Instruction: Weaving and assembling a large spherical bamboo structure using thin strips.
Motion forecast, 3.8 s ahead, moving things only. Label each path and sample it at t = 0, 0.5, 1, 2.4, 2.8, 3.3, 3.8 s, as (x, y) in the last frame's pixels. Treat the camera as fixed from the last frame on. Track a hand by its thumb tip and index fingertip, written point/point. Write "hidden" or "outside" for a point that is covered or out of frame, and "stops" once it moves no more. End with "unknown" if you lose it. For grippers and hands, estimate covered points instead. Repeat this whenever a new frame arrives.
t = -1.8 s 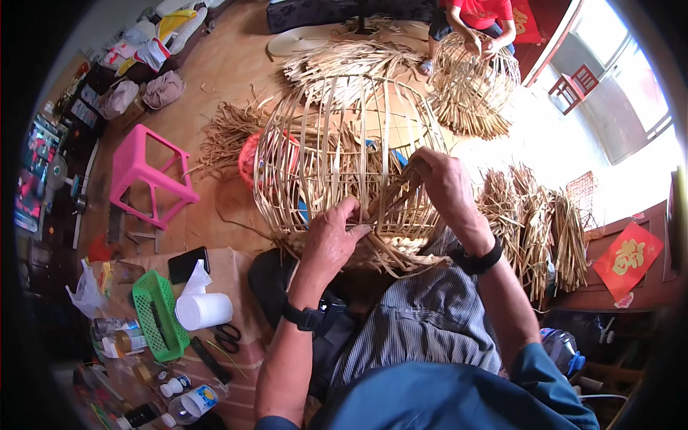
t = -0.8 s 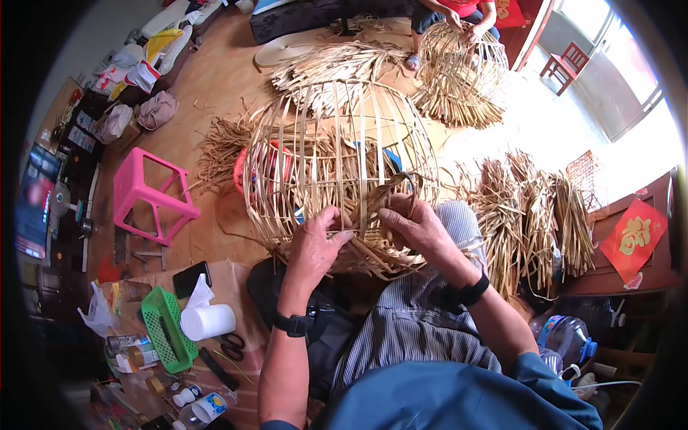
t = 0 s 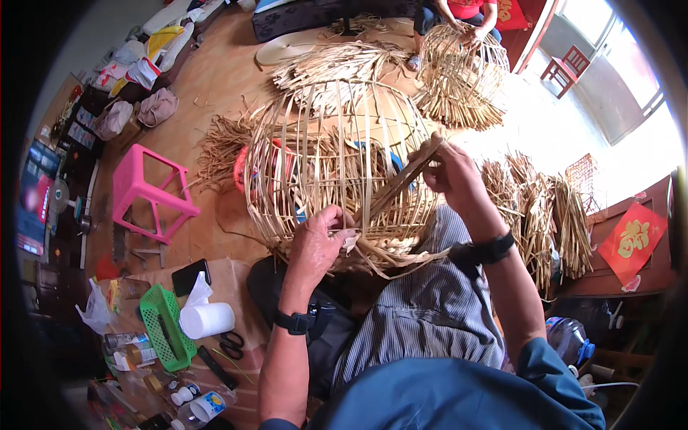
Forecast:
bunch of straw weaving strands: (406, 177) (394, 185) (409, 185) (424, 166) (408, 190) (395, 200) (391, 199)
left hand: (351, 232)/(347, 224) (351, 230)/(349, 222) (352, 228)/(350, 221) (358, 230)/(352, 223) (348, 212)/(348, 222) (350, 236)/(352, 225) (371, 229)/(365, 222)
right hand: (431, 139)/(422, 151) (448, 145)/(429, 155) (405, 196)/(406, 208) (486, 170)/(489, 160) (393, 228)/(376, 206) (382, 243)/(379, 236) (385, 237)/(387, 225)

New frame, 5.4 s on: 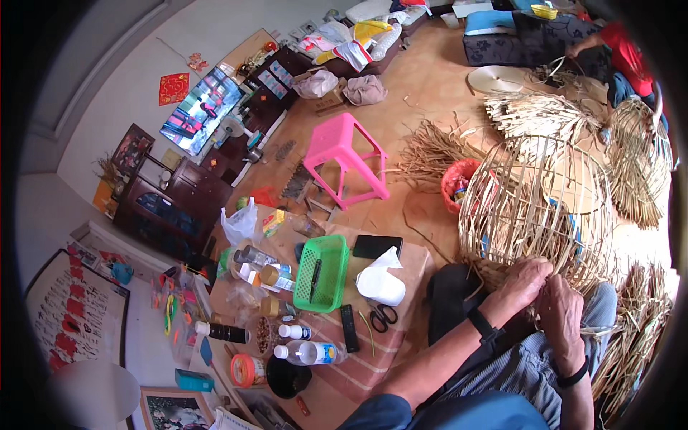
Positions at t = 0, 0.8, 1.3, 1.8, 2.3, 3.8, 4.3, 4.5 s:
spherical bamboo basket frame: (535, 224) (537, 222) (536, 221) (537, 222) (547, 224) (556, 222) stops
bunch of straw weaving strands: (550, 279) (553, 292) (543, 293) (544, 299) (572, 280) (552, 284) (548, 288) (545, 290)
left hand: (541, 275)/(542, 275) (545, 282)/(541, 278) (536, 267)/(533, 261) (535, 265)/(534, 258) (525, 244)/(535, 235) (524, 265)/(526, 246) (508, 255)/(511, 245) (505, 254)/(510, 245)
right hand: (547, 292)/(554, 290) (558, 295)/(563, 289) (560, 308)/(566, 299) (557, 348)/(559, 344) (616, 299)/(620, 290) (560, 288)/(565, 281) (604, 327)/(605, 329) (617, 354)/(615, 358)

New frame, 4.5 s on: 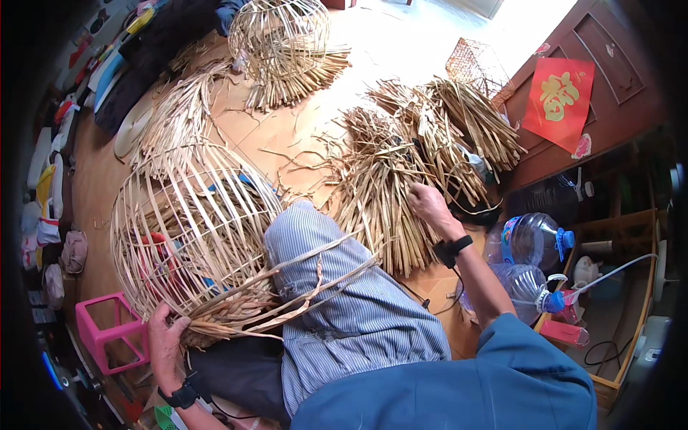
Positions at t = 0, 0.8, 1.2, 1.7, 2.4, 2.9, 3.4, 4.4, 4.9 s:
spherical bamboo basket frame: (198, 239) (194, 256) (196, 255) (195, 254) (200, 254) (201, 246) (202, 243) (201, 231) (200, 234)
bunch of straw weaving strands: (249, 285) (262, 316) (268, 330) (266, 333) (270, 328) (273, 305) (259, 296) (256, 276) (242, 275)
single long straw strip: hidden hidden hidden (348, 179) (347, 168) (359, 211) (408, 189) (431, 186) (384, 204)
left hand: (185, 322)/(181, 311) (184, 342)/(179, 327) (182, 346)/(177, 338) (186, 341)/(180, 329) (188, 343)/(182, 333) (191, 330)/(186, 319) (193, 326)/(187, 313) (175, 328)/(162, 314) (356, 315)/(342, 280)
right hand: (406, 195)/(409, 197) (347, 201)/(343, 195) (368, 178)/(368, 176) (346, 187)/(345, 188) (351, 178)/(355, 176) (369, 216)/(378, 220) (445, 169)/(450, 173) (420, 210)/(416, 212) (389, 243)/(383, 251)

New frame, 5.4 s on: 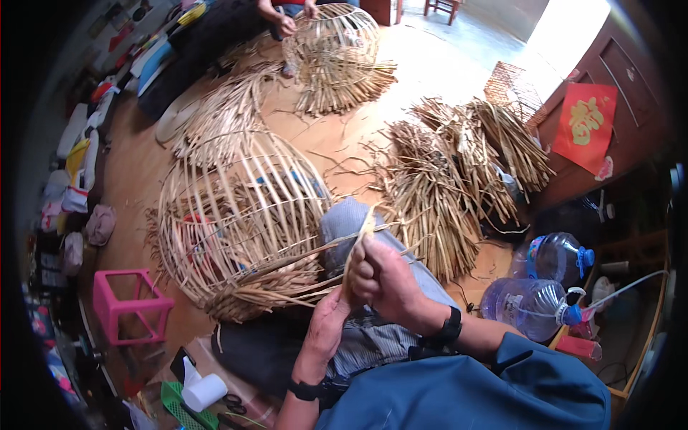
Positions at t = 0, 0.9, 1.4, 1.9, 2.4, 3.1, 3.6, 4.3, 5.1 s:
single long straw strip: (363, 231) (358, 285) (331, 295) (318, 285) (299, 276) (288, 257) (291, 257) stops
left hand: (350, 292)/(365, 285) (317, 323)/(327, 319) (296, 324)/(294, 318) (292, 309)/(289, 308) (282, 295)/(275, 293) (254, 269)/(243, 258) (247, 279)/(245, 267) (253, 265)/(248, 254) (253, 268)/(247, 258)
right hand: (370, 235)/(364, 256) (404, 242)/(419, 239) (309, 337)/(296, 324) (305, 304)/(299, 301) (293, 285)/(289, 283) (286, 254)/(288, 249) (273, 267)/(271, 258) (263, 267)/(265, 263) (259, 272)/(261, 268)

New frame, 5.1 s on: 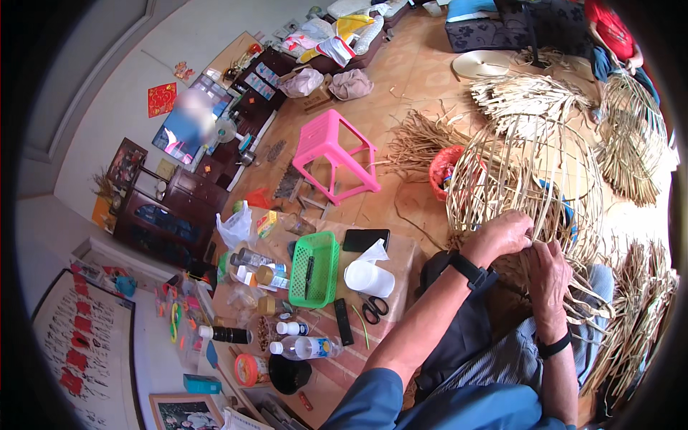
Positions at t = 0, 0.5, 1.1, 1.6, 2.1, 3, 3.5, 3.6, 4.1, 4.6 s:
bunch of straw weaving strands: (543, 256) (546, 257) (546, 262) (551, 268) (552, 269) (559, 254) (561, 229) (562, 230) (564, 238) (560, 211)
left hand: (522, 243)/(524, 232) (528, 242)/(525, 232) (515, 251)/(519, 241) (519, 245)/(523, 241) (522, 249)/(530, 241) (534, 247)/(525, 238) (529, 247)/(517, 242) (531, 247)/(519, 243) (543, 249)/(525, 244) (547, 233)/(529, 237)
right hand: (533, 252)/(537, 252) (539, 264)/(550, 251) (557, 282)/(560, 271) (522, 296)/(542, 280) (527, 291)/(535, 293) (574, 245)/(561, 254) (577, 271)/(566, 269) (554, 265)/(547, 265) (574, 224)/(569, 240) (559, 211)/(562, 212)

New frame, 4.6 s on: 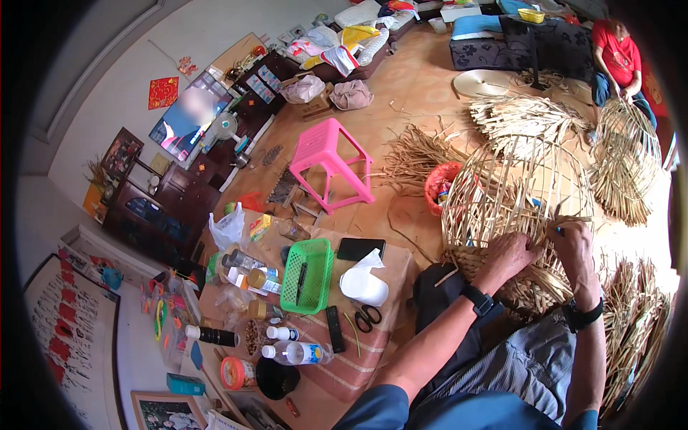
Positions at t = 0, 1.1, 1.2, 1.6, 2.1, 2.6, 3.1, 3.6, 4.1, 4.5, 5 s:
spherical bamboo basket frame: (518, 223) (518, 223) (518, 223) (517, 223) (518, 221) (518, 222) (518, 222) (518, 224) (517, 219) (527, 220) (534, 222)
bunch of straw weaving strands: (554, 228) (551, 259) (551, 259) (552, 265) (546, 272) (539, 283) (540, 290) (539, 290) (530, 283) (520, 292) (527, 296)
left hand: (540, 248)/(522, 252) (540, 258)/(515, 257) (540, 259)/(514, 257) (543, 257)/(515, 257) (537, 247)/(520, 256) (535, 247)/(521, 256) (538, 263)/(518, 257) (534, 261)/(514, 259) (525, 259)/(505, 258) (488, 243)/(489, 242) (504, 266)/(520, 259)
right hand: (553, 227)/(555, 229) (553, 256)/(564, 241) (554, 258)/(564, 245) (565, 266)/(567, 259) (559, 265)/(557, 262) (548, 286)/(547, 281) (562, 277)/(553, 289) (571, 276)/(560, 281) (553, 265)/(550, 280) (555, 258)/(549, 263) (534, 276)/(529, 301)

